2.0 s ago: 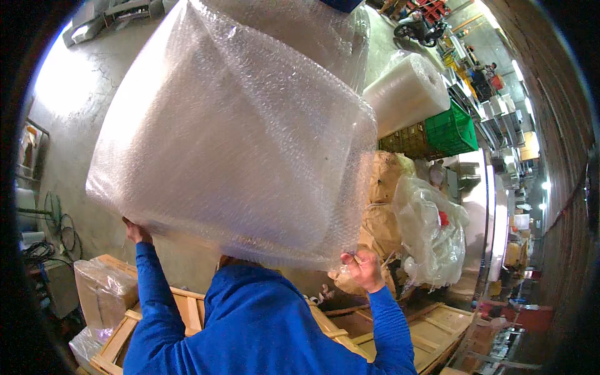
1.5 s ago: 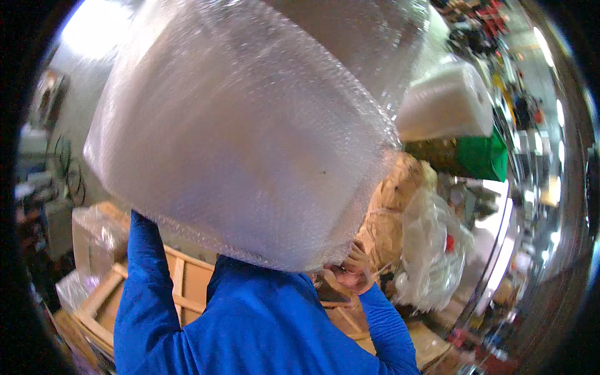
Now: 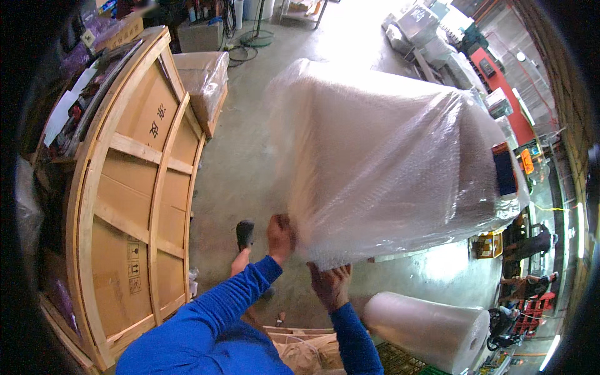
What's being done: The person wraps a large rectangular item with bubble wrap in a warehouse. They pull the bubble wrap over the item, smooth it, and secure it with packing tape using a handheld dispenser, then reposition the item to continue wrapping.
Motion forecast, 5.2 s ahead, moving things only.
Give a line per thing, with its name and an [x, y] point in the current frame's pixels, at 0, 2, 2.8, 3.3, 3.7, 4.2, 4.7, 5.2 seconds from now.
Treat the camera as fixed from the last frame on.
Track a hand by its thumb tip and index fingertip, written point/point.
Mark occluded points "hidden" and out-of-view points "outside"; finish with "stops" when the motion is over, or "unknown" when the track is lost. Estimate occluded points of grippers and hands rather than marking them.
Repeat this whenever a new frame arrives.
orange and blue tape dispenser: [504, 169] [299, 305] [326, 272] [366, 276] [367, 295] [369, 301] [361, 343] [524, 195]
large bubble wrap sheet: [394, 159] [380, 177] [380, 170] [367, 193] [364, 194] [383, 188] [410, 158] [410, 158]
left hand: [286, 214]/[285, 220] [304, 254]/[291, 245] [300, 247]/[294, 239] [300, 236]/[290, 235] [321, 263]/[334, 262] [337, 255]/[349, 246] [306, 302]/[314, 286] [411, 249]/[417, 203]
right hand: [312, 264]/[315, 260] [297, 331]/[290, 320] [314, 289]/[311, 280] [353, 293]/[358, 280] [356, 309]/[355, 291] [350, 306]/[356, 287] [338, 346]/[363, 336] [512, 215]/[527, 195]

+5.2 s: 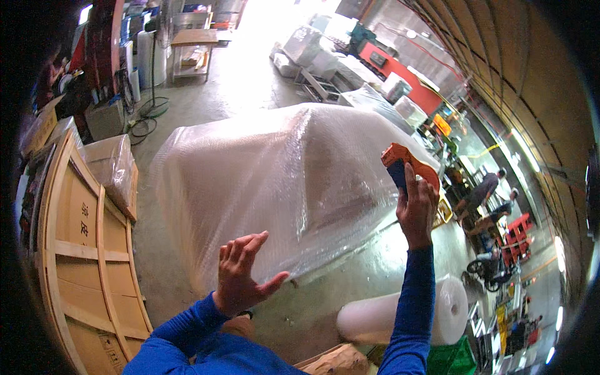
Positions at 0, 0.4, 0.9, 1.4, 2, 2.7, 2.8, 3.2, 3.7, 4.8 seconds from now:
orange and blue tape dispenser: [407, 171] [389, 160] [388, 158] [400, 205] [292, 304] [324, 259] [330, 267] [338, 279] [331, 272] [309, 309]
large bubble wrap sheet: [291, 183] [297, 180] [295, 185] [294, 190] [294, 190] [297, 191] stops
left hand: [284, 275]/[264, 237] [283, 248]/[277, 222] [300, 257]/[295, 234] [311, 285]/[309, 264] [267, 270]/[274, 276] [284, 256]/[290, 224] [280, 253]/[290, 225] [291, 258]/[299, 232] [304, 279]/[318, 253] [289, 279]/[285, 286]
right hand: [404, 195]/[410, 169] [317, 217]/[308, 198] [377, 167]/[384, 145] [388, 226]/[410, 192] [308, 329]/[301, 299] [331, 287]/[327, 250] [335, 293]/[330, 257] [340, 303]/[337, 272] [334, 294]/[332, 265] [302, 332]/[312, 304]

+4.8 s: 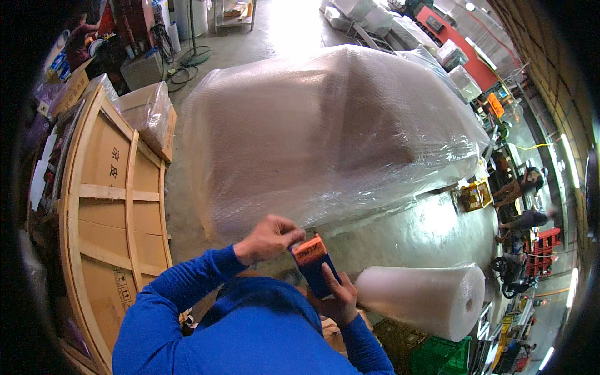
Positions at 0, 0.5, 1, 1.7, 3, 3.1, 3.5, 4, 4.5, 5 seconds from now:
orange and blue tape dispenser: [316, 265] [310, 262] [317, 268] [401, 255] [455, 113] stops
large bubble wrap sheet: [328, 136] [324, 133] [330, 135] [392, 143] [425, 126] [417, 130] [427, 131] stops
left hand: [304, 228]/[300, 235] [281, 204]/[295, 182] [282, 238]/[302, 229] [325, 269]/[321, 257] [458, 132]/[466, 116] [455, 127]/[460, 115] [448, 116]/[433, 107] [429, 107]/[431, 104] [451, 123]/[451, 125] [449, 127]/[450, 130]
right hand: [307, 289]/[323, 260] [303, 287]/[312, 254] [308, 280]/[315, 270] [387, 266]/[405, 250] [456, 178]/[458, 171] [466, 180]/[465, 175] [467, 187]/[468, 186] [471, 180]/[473, 172] [460, 187]/[462, 180] [463, 187]/[463, 181]

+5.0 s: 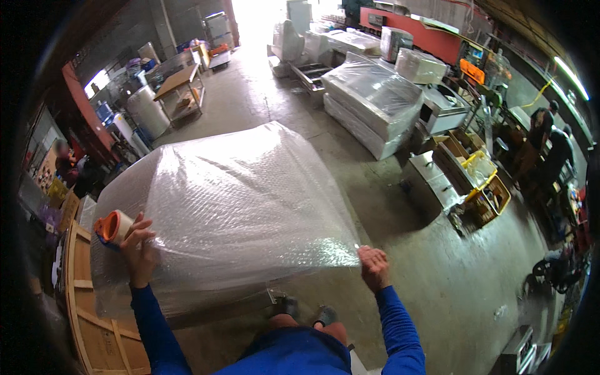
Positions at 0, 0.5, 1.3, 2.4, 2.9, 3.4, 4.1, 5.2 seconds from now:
orange and blue tape dispenser: [113, 229] [113, 229] [113, 229] [113, 229] [113, 229] [115, 219] [335, 276] [302, 318]
large bubble wrap sheet: [225, 214] [228, 212] [223, 219] [240, 211] [196, 222] [212, 208] [235, 223] [213, 219]
left hand: [149, 233]/[151, 235] [135, 238]/[137, 237] [357, 316]/[369, 298] [342, 296]/[344, 272] [352, 266]/[351, 251] [342, 273]/[347, 258] [320, 266]/[325, 254] [303, 294]/[307, 284]
right hand: [363, 260]/[359, 251] [341, 275]/[341, 263] [317, 305]/[325, 290] [315, 275]/[320, 264] [326, 261]/[325, 240] [110, 237]/[106, 218] [332, 282]/[347, 273] [300, 314]/[299, 303]

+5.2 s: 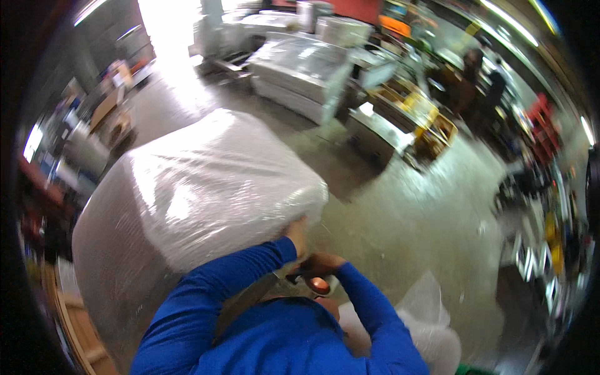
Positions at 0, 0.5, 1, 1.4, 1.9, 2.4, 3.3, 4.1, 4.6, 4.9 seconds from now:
orange and blue tape dispenser: [313, 280] [369, 215] [355, 201] [345, 193] [329, 168] [96, 264] [103, 267] stops
large bubble wrap sheet: [192, 216] [154, 216] [169, 217] [161, 224] [161, 224] [161, 224] [160, 220] [149, 227] [149, 240] [140, 245]
left hand: [304, 256]/[303, 247] [201, 245]/[200, 207] [174, 214]/[177, 199] [172, 199]/[173, 169] [222, 280]/[220, 261] [232, 332]/[235, 308] [186, 261]/[188, 241] [170, 241]/[168, 219] [183, 229]/[183, 217] [200, 230]/[200, 213]
right hand: [310, 278]/[303, 268] [370, 217]/[377, 204] [357, 208]/[363, 193] [349, 204]/[357, 184] [322, 194]/[343, 156] [125, 280]/[87, 260] [202, 235]/[188, 221] [209, 233]/[197, 210] [204, 222]/[197, 212] [188, 248]/[180, 235]

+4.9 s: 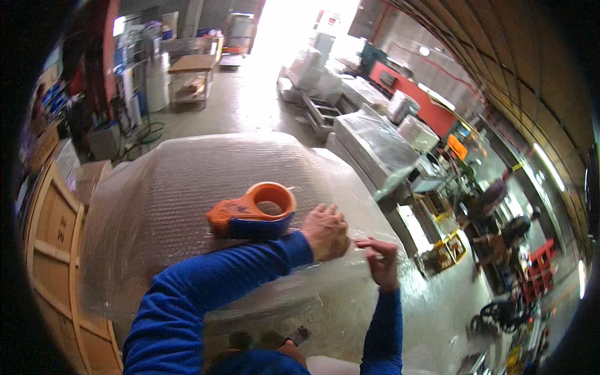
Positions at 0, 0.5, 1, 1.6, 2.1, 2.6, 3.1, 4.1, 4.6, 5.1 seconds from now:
orange and blue tape dispenser: [253, 213] [246, 210] [389, 207] [367, 255] [357, 310] [404, 271] [381, 236] [356, 319] [388, 295] [416, 270]
large bubble wrap sheet: [248, 216] [254, 223] [269, 213] [273, 220] [276, 221] [266, 211] [266, 211] [270, 221] [274, 216] [274, 216]
left hand: [337, 238]/[340, 227] [335, 237]/[338, 222] [319, 239]/[337, 228] [329, 227]/[340, 224] [332, 247]/[344, 235] [349, 273]/[340, 272] [375, 198]/[370, 215] [318, 279]/[326, 267] [392, 263]/[378, 269] [399, 235]/[393, 239]
right hand: [361, 247]/[356, 235] [264, 231]/[242, 206] [391, 216]/[397, 197] [372, 264]/[373, 242] [361, 321]/[361, 295] [394, 284]/[410, 265] [370, 264]/[395, 234] [349, 311]/[354, 305] [374, 315]/[399, 296] [406, 290]/[419, 269]

